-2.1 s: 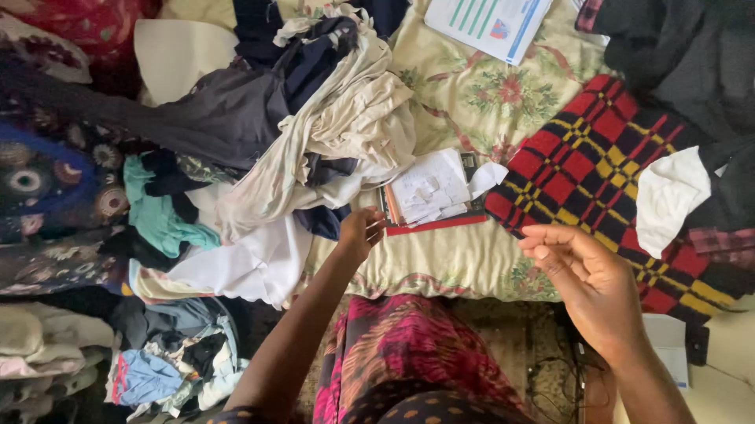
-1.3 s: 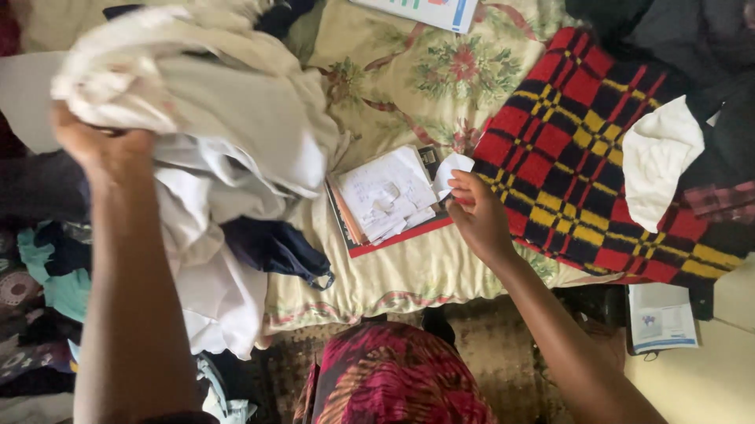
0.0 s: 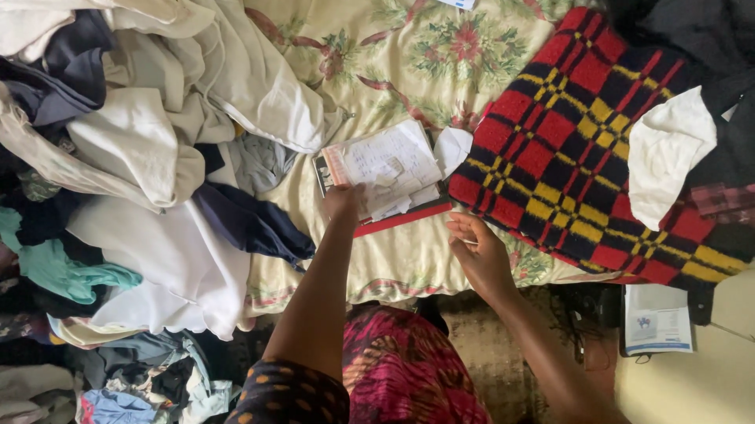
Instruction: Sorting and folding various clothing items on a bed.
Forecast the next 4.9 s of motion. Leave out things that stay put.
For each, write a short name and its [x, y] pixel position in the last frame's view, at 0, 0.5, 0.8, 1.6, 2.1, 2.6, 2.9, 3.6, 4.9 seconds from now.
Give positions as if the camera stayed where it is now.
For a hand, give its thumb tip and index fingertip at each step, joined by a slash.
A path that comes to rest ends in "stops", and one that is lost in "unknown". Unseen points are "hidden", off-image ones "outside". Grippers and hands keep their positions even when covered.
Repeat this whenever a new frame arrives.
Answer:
worn white handwritten notebook: [392, 170] [402, 160] [400, 155] [406, 150] [416, 168] [421, 257] [403, 228] [461, 287] [525, 249]
pink paper-covered book: [337, 165] [345, 162] [341, 157] [345, 154] [385, 168] [385, 168] [385, 168] [385, 168] [389, 260]
left hand: [364, 188]/[355, 192] [366, 181]/[364, 184] [366, 185]/[364, 183] [386, 162]/[381, 171] [389, 193]/[386, 184] [399, 276]/[401, 265] [371, 245]/[371, 239] [452, 269]/[473, 237] [390, 248]/[353, 212]
right hand: [453, 239]/[453, 216] [447, 242]/[448, 220] [426, 198]/[427, 166] [432, 199]/[428, 168] [441, 174]/[427, 165] [438, 266]/[428, 256] [453, 254]/[498, 228] [459, 284]/[457, 270] [517, 274]/[521, 259]

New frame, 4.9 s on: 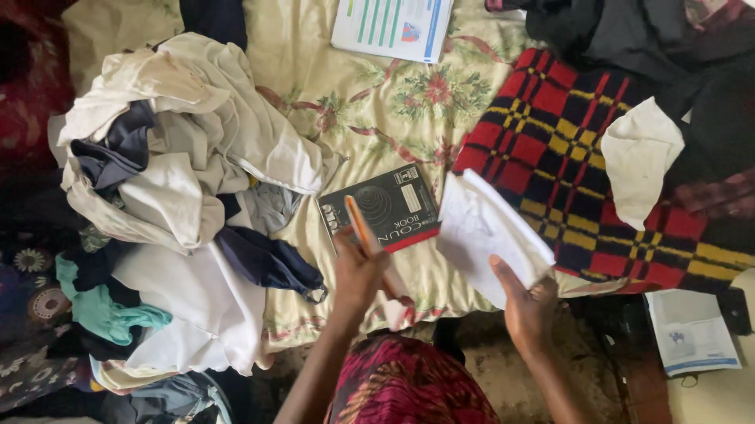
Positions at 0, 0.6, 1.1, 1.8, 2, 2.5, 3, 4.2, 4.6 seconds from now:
worn white handwritten notebook: [492, 238] [471, 241] [498, 213] [561, 221] [561, 218] [556, 203] [529, 200] outside [504, 379]
pink paper-covered book: [377, 257] [430, 302] [443, 277] [490, 259] [492, 262] [492, 270] [494, 311] [590, 361] [556, 276]
black counter book with red spine: [383, 208] [383, 208] [383, 208] [378, 216] [374, 216] [299, 225] [392, 304] [577, 417] [522, 233]
left hand: [383, 254]/[352, 229] [437, 248]/[380, 233] [353, 250]/[347, 241] [364, 249]/[360, 254] [356, 245]/[353, 249] [246, 231]/[241, 234] [388, 303]/[390, 283] [490, 314]/[504, 316] [457, 199]/[495, 218]
right hand: [496, 265]/[498, 252] [452, 303]/[458, 287] [472, 282]/[469, 275] [514, 274]/[519, 258] [516, 275]/[523, 259] [519, 276]/[519, 261] [542, 299]/[531, 289] [623, 320]/[602, 309] [595, 263]/[578, 260]

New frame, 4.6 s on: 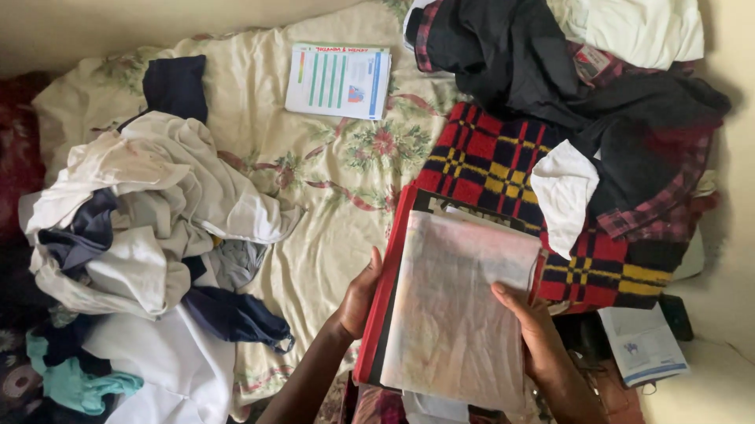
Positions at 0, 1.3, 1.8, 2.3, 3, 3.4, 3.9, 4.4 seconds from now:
worn white handwritten notebook: [434, 408] hidden [496, 168] [482, 196] [519, 234] [494, 220] [461, 220] [511, 263]
pink paper-covered book: [460, 309] hidden [473, 241] [462, 268] [489, 308] [478, 315] [450, 330] [476, 383]
black counter book with red spine: [392, 283] hidden [421, 206] [407, 238] [430, 272] [401, 289] [368, 290] [403, 302]
white textbook with green stripes: [339, 81] [352, 97] [365, 227] [368, 243] [372, 269] [372, 276] [359, 280] [403, 305]
left hand: [372, 250]/[413, 261] [350, 124]/[348, 124] [366, 247]/[359, 241] [357, 241]/[344, 223] [353, 276]/[356, 266] [373, 308]/[380, 289] [379, 323]/[378, 289] [407, 398]/[414, 346]

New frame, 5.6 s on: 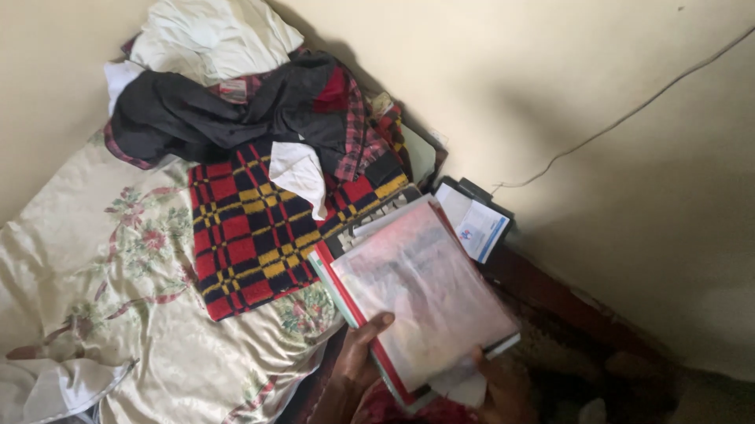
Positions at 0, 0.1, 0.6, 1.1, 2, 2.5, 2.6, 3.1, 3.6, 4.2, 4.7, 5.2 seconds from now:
worn white handwritten notebook: [380, 220] [388, 211] [408, 239] [443, 246] [441, 215] [439, 200] [439, 200] [439, 200] [439, 200] hidden hidden hidden
pink paper-covered book: [422, 292] [432, 278] [480, 263] [499, 249] [475, 212] [471, 201] [471, 201] [471, 201] [471, 201] [471, 201] [471, 201] hidden
black counter book with red spine: [348, 294] [354, 272] [401, 240] [440, 229] [442, 198] [435, 193] [435, 193] [435, 193] [435, 193] [435, 193] [435, 193] hidden
white textbook with green stripes: [333, 289] [339, 277] [375, 301] [460, 306] [461, 262] [446, 244] [446, 244] [446, 244] [446, 244] hidden hidden hidden
pink plaid jacket with black lining: [248, 118] [248, 118] [248, 118] [248, 118] [248, 118] [248, 118] [248, 118] [248, 118] [248, 118] [248, 118] [289, 97] [293, 97]
left hand: [387, 319]/[395, 307] [399, 305]/[406, 300] [414, 288]/[420, 276] [454, 246]/[432, 240] [444, 225]/[425, 205] [449, 271]/[444, 268] [456, 277]/[453, 276] [402, 293]/[401, 289] [311, 309]/[309, 301] [293, 330]/[289, 323] [328, 327]/[319, 324] [340, 326]/[331, 328]
right hand: [469, 372]/[453, 318] [460, 367]/[465, 315] [534, 279]/[511, 286] [541, 271]/[529, 276] [508, 232]/[513, 233] [499, 243]/[505, 235] [499, 250]/[505, 246] [504, 273]/[492, 287] [422, 249]/[419, 246] [375, 214]/[373, 214] [364, 112]/[372, 121] [345, 78]/[352, 82]

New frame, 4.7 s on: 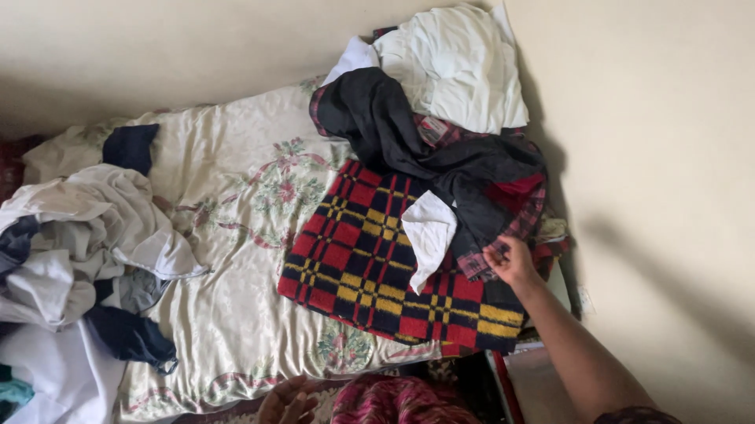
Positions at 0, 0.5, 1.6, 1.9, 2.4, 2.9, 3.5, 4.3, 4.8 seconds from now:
pink plaid jacket with black lining: [454, 165] [458, 162] [166, 335] [152, 359] [174, 417] outside [200, 363] outside outside
left hand: [300, 397]/[298, 381] [306, 411]/[302, 398] [271, 403]/[255, 354] outside/[238, 405] [193, 372]/[197, 359] outside outside outside outside
right hand: [503, 237]/[503, 248] [516, 192]/[519, 199] [268, 342]/[268, 343] [280, 346]/[286, 341] [313, 406]/[294, 397] [212, 337]/[210, 316] [306, 264]/[292, 259] outside outside

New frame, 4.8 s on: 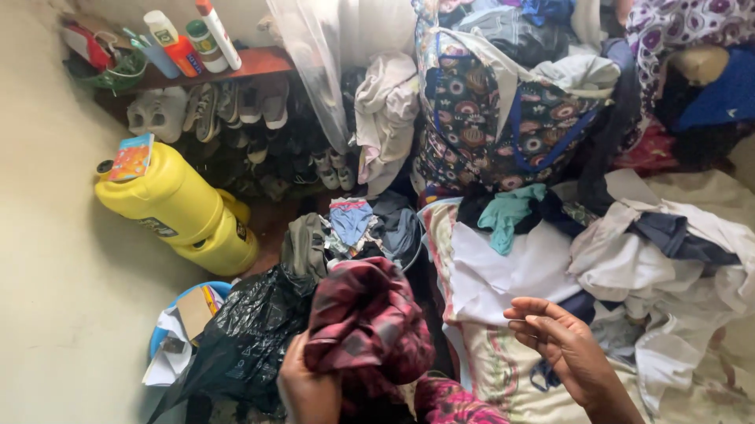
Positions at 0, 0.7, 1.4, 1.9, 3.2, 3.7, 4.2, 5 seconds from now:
pink plaid jacket with black lining: [368, 324] [368, 138] [353, 161] [367, 223] hidden hidden [457, 188] [457, 188]
cream garment: [661, 224] [661, 224] [661, 224] [661, 224] [661, 224] [659, 242] [624, 260] [519, 261]
left hand: [340, 342]/[330, 324] [334, 167]/[324, 154] [322, 187]/[317, 170] [357, 268]/[358, 262] unknown
right hand: [533, 318]/[517, 306] [553, 234]/[540, 228] [524, 208]/[516, 206] [515, 242]/[510, 237] [632, 286]/[633, 280] [665, 265]/[673, 260] [551, 280]/[551, 279] [582, 290]/[576, 286]

